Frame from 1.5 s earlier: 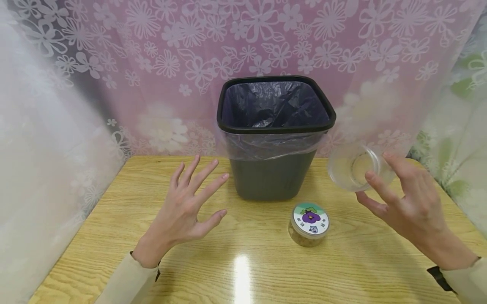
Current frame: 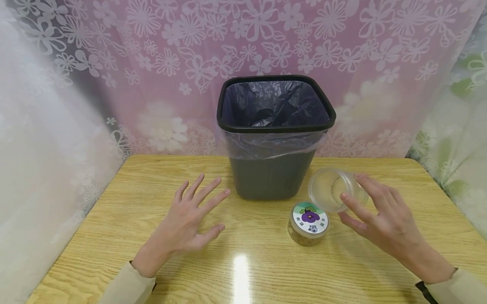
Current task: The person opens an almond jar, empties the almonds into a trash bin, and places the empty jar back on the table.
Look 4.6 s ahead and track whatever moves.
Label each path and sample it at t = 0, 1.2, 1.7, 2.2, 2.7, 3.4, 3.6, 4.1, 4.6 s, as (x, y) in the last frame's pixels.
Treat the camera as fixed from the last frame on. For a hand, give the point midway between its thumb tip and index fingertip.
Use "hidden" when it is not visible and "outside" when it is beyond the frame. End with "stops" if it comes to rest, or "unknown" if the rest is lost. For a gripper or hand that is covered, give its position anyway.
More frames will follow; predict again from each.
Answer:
empty clear plastic jar: (337, 190) (313, 200) (303, 203) (290, 205) (274, 206) (261, 209) (255, 210) (244, 214) (235, 213)
left hand: (232, 208) (222, 206) (217, 206) (211, 205) (207, 203) (200, 202) (197, 202) (195, 200) (192, 200)
right hand: (344, 205) (322, 211) (314, 213) (299, 214) (284, 216) (271, 217) (266, 218) (256, 220) (247, 218)

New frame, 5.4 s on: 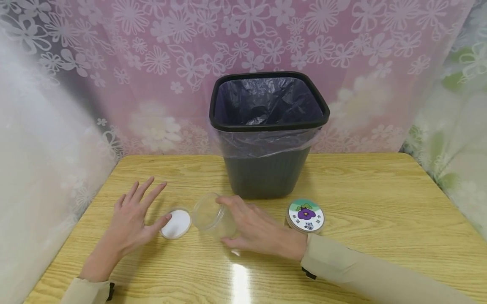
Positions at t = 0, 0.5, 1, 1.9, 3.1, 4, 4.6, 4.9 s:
left hand: (175, 199) (170, 197) (167, 196) (177, 199) (208, 211) (234, 213) (248, 214) (257, 217)
right hand: (225, 219) (216, 219) (215, 216) (221, 217) (271, 216) (299, 214) (310, 216) (311, 216)

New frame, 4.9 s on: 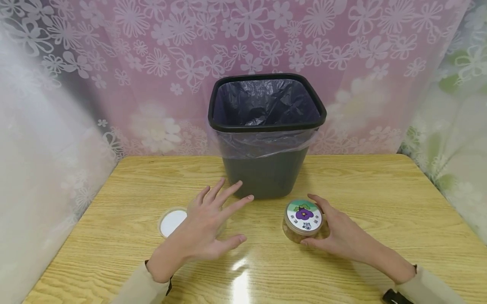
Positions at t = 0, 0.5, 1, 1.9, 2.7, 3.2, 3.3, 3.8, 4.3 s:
almond jar with purple flower lid: (303, 220) (303, 220) (303, 220) (304, 218) (294, 232) (289, 236) (289, 236) (287, 234) (287, 232)
left hand: (255, 217) (268, 222) (278, 229) (279, 224) (288, 236) (285, 241) (284, 241) (284, 234) (285, 232)
right hand: (309, 216) (308, 217) (305, 218) (310, 217) (301, 231) (297, 233) stops

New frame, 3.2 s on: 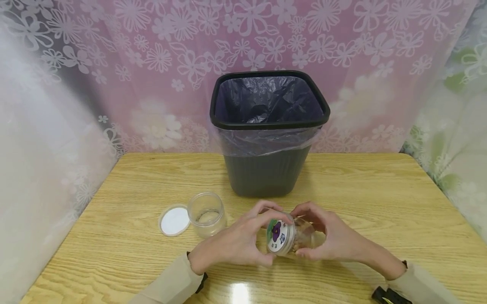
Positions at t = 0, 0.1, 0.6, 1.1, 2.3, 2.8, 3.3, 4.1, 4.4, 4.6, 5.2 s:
left hand: (287, 240) (286, 240) (285, 233) (287, 231) (289, 229) (289, 224) (289, 220) (288, 230) (289, 229) (289, 227) (291, 224)

